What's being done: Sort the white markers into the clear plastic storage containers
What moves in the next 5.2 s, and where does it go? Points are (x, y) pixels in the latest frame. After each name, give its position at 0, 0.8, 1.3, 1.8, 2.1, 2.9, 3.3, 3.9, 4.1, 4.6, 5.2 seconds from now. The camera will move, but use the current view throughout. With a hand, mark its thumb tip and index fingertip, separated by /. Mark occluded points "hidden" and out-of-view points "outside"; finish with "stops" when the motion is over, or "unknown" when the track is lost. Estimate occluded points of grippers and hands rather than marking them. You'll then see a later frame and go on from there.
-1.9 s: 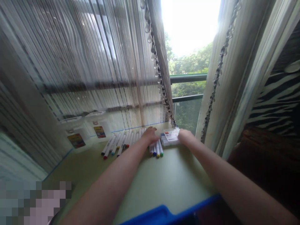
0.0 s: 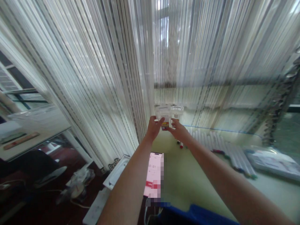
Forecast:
clear plastic marker container with label: (164, 119) (221, 149) (234, 148) (217, 141) (219, 142) (224, 144) (223, 142) (229, 144) (229, 145) (221, 142) (216, 139)
white marker with yellow cap: hidden hidden hidden (246, 164) (247, 162) (262, 129) (286, 132) outside (287, 145) (244, 152) (230, 146)
left hand: (164, 119)/(159, 118) (200, 118)/(199, 123) (240, 152)/(229, 140) (225, 153)/(213, 138) (224, 154)/(216, 138) (225, 155)/(219, 145) (221, 152)/(218, 141) (221, 155)/(219, 143) (221, 155)/(220, 143) (214, 152)/(215, 141) (213, 146)/(210, 134)
right hand: (165, 128)/(167, 122) (230, 156)/(228, 135) (242, 145)/(232, 128) (252, 154)/(248, 155) (256, 162)/(251, 157) (263, 142)/(261, 142) (266, 140)/(263, 137) outside outside/(283, 141) (263, 153)/(247, 153) (240, 155)/(232, 148)

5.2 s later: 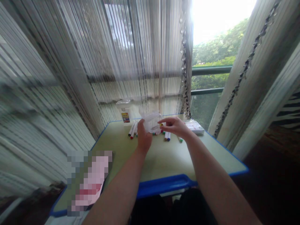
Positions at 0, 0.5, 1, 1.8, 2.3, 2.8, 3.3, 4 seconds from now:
white marker with green cap: (180, 138) (180, 138) (180, 138) (180, 137) (175, 138) (173, 134) (177, 118) (175, 110)
right hand: (160, 128)/(158, 125) (160, 129)/(157, 126) (160, 127)/(158, 126) (173, 130)/(174, 128) (173, 132)/(175, 130) (172, 124)/(175, 128) (174, 110)/(173, 105) (173, 113)/(171, 114)

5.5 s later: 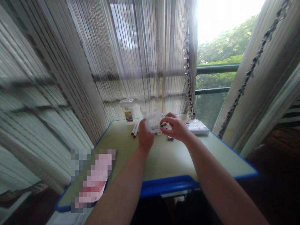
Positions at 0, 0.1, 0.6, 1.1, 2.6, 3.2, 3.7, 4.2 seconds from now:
left hand: (152, 127)/(147, 119) (152, 127)/(148, 119) (153, 126)/(147, 118) (152, 127)/(148, 119) (153, 128)/(150, 119) (153, 127)/(149, 119) (155, 125)/(151, 119) (158, 128)/(155, 121)
right hand: (162, 128)/(161, 125) (163, 128)/(160, 125) (162, 127)/(160, 124) (163, 127)/(160, 125) (164, 127)/(163, 125) (166, 123)/(166, 119) (174, 130)/(173, 128) (173, 133)/(174, 129)

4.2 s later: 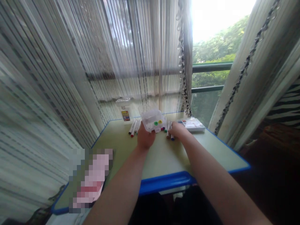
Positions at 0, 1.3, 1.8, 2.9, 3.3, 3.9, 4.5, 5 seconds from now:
white marker with yellow cap: (159, 121) (149, 126) (150, 126) (150, 126) (152, 127) (156, 126) stops
white marker with green cap: (155, 122) (145, 127) (146, 127) (146, 127) (148, 128) (151, 128) stops
white marker with blue cap: (172, 134) (182, 110) (162, 120) hidden (157, 125) stops
left hand: (155, 127)/(152, 120) (145, 126)/(143, 119) (146, 125)/(141, 118) (146, 125)/(141, 119) (148, 125)/(143, 119) stops
right hand: (171, 131)/(171, 127) (187, 102)/(171, 108) (164, 116)/(155, 120) (164, 119)/(157, 120) (156, 126)/(155, 126) (157, 129)/(153, 127) (156, 129)/(156, 128) (151, 130)/(152, 127)

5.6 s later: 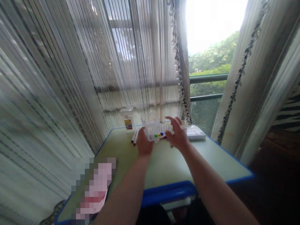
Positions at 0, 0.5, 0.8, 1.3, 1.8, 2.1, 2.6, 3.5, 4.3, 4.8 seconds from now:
clear plastic marker container with label: (154, 131) (160, 137) (159, 136) (158, 134) (158, 133) (157, 133) stops
white marker with yellow cap: (158, 134) (163, 141) (163, 140) (161, 138) (161, 138) (160, 138) (160, 137) (159, 138) hidden hidden
white marker with green cap: (155, 134) (159, 142) (159, 140) (158, 139) (158, 138) (156, 139) (156, 138) (156, 139) hidden hidden
white marker with blue cap: (161, 133) (167, 141) (167, 139) (165, 138) (164, 137) (163, 137) (163, 136) (163, 137) hidden hidden
white marker with brown cap: (172, 145) (172, 141) (173, 136) (173, 135) (172, 134) (172, 135) (178, 128) (174, 128) (162, 141) (156, 143)
left hand: (150, 135)/(146, 128) (159, 139)/(155, 133) (158, 140)/(154, 132) (155, 138)/(153, 131) (154, 138)/(151, 130) (153, 137)/(150, 130) (152, 138)/(149, 130) (153, 137)/(150, 130) (155, 137)/(149, 131) (156, 137)/(150, 131)
right hand: (168, 131)/(165, 120) (170, 140)/(169, 138) (173, 141)/(174, 137) (174, 129)/(169, 129) (173, 133)/(170, 128) (171, 133)/(169, 129) (180, 122)/(178, 123) (183, 119)/(179, 122) (169, 143)/(159, 138) (160, 146)/(155, 143)

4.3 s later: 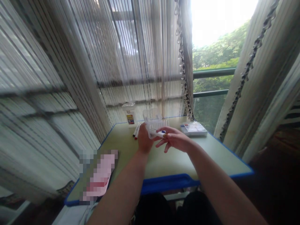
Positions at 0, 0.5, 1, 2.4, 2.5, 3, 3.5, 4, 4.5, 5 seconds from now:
white marker with brown cap: (159, 134) (154, 136) (154, 134) (154, 134) (154, 134) (152, 133) stops
right hand: (166, 137)/(157, 132) (158, 139)/(154, 137) (156, 141)/(153, 136) (157, 137)/(155, 134) (156, 137)/(155, 135) (163, 132)/(161, 128) (162, 135)/(160, 132) (163, 135)/(159, 128) (163, 135)/(159, 131) (164, 132)/(162, 128)

